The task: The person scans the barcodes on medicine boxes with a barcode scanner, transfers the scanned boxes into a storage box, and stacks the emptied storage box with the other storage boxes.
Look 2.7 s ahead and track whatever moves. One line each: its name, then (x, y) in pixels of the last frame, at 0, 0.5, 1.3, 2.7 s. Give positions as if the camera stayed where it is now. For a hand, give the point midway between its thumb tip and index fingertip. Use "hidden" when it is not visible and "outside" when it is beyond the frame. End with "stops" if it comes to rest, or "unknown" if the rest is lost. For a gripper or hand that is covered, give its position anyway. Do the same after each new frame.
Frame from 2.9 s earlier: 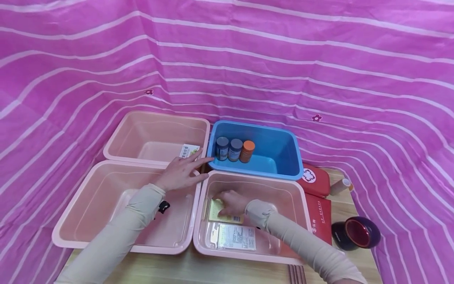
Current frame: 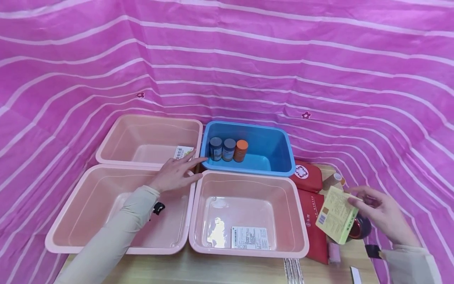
yellow medicine box: (337, 215) (344, 229) (349, 233) (230, 139)
right hand: (348, 198) (355, 216) (360, 221) (236, 119)

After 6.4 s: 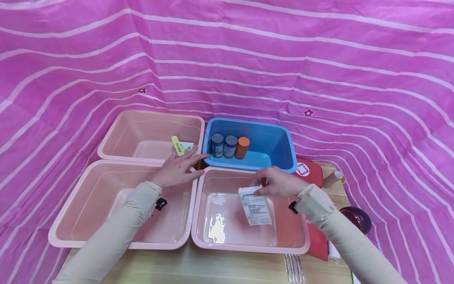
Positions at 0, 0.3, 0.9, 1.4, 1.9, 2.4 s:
white medicine box with gray text and green front: (255, 206) (281, 194) (342, 207) (341, 222) (338, 225) (338, 227)
right hand: (250, 193) (283, 179) (348, 187) (352, 211) (349, 217) (348, 220)

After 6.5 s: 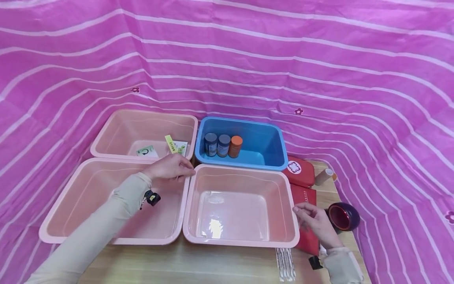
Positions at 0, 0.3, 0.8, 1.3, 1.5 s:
pink plastic storage box: (241, 207) (241, 207) (249, 209) (255, 209) (259, 206)
left hand: (193, 175) (192, 177) (197, 193) (199, 189) (197, 185)
right hand: (292, 211) (292, 214) (300, 219) (311, 218) (318, 216)

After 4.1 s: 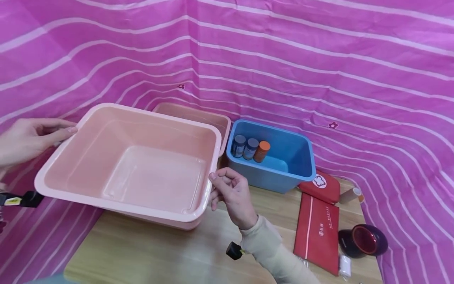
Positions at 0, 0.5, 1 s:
pink plastic storage box: (138, 163) (145, 171) (154, 177)
left hand: (70, 130) (89, 143) (101, 150)
right hand: (208, 178) (203, 185) (204, 192)

